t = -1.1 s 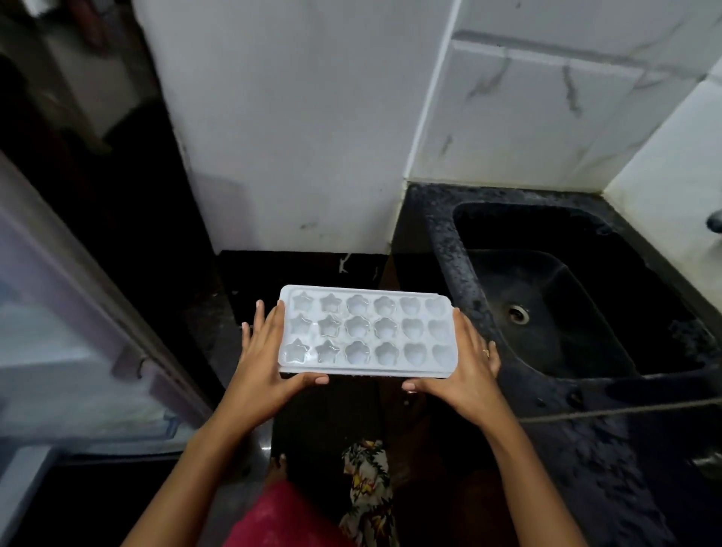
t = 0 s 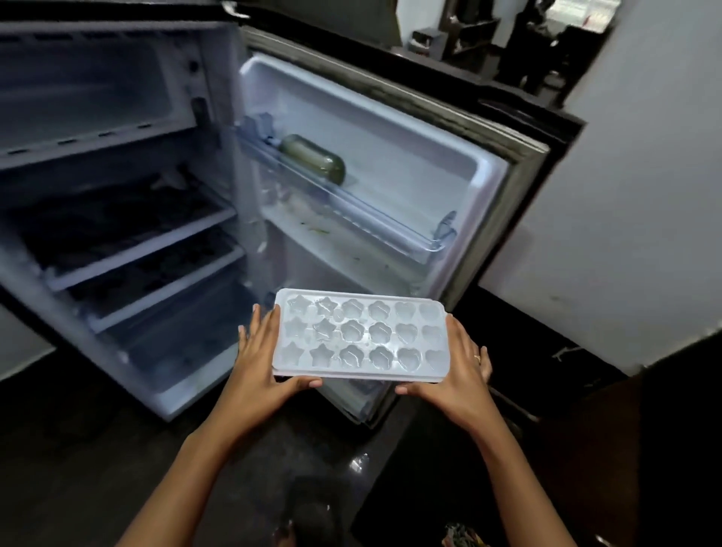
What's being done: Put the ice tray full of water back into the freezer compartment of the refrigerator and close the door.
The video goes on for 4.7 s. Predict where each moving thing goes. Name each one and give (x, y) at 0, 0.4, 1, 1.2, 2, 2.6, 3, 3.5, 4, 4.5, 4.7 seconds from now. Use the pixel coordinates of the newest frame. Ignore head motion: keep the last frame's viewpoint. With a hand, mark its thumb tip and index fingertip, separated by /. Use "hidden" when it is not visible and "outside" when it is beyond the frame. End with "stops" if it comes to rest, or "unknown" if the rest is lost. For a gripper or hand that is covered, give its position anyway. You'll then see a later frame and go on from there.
white plastic ice tray: (361, 335) (264, 313) (170, 237) (148, 210) (73, 125) (59, 102) (61, 109) stops
left hand: (328, 380)/(282, 297) (231, 363)/(172, 293) (145, 270)/(69, 237) (125, 239)/(44, 213) (62, 153)/outside (38, 125)/outside (35, 129)/outside (40, 135)/outside (67, 167)/(8, 136) (153, 228)/(102, 194) (204, 254)/(163, 219)
right hand: (392, 396)/(436, 306) (305, 360)/(346, 270) (218, 264)/(241, 197) (197, 229)/(211, 173) (115, 148)/(121, 109) (109, 120)/(97, 84) (108, 122)/(97, 94) (106, 115)/(112, 83) (117, 159)/(125, 136) (194, 214)/(206, 185) (240, 233)/(251, 200)

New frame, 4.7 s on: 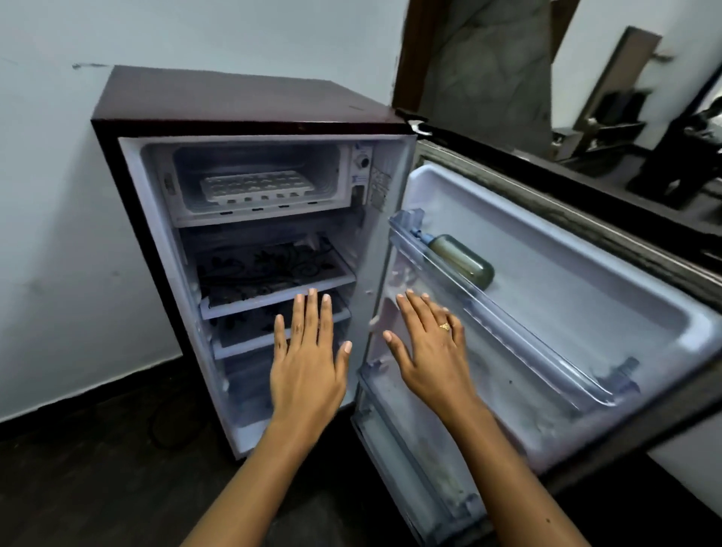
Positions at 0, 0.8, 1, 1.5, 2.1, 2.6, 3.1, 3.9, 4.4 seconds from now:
maroon refrigerator door: (513, 327) (513, 327) (500, 342) (489, 350) (429, 352) (370, 337) (331, 313) (315, 275) (314, 270)
left hand: (346, 339)/(320, 298) (602, 395)/(565, 344) (624, 418)/(578, 366) (630, 436)/(541, 370) (497, 460)/(427, 391) (341, 430)/(282, 378) (228, 351)/(152, 314) (148, 257)/(107, 227) (145, 245)/(114, 216)
right hand: (387, 329)/(398, 294) outside outside outside (626, 417)/(625, 375) (452, 414)/(444, 345) (280, 352)/(266, 300) (170, 258)/(167, 226) (161, 242)/(160, 211)

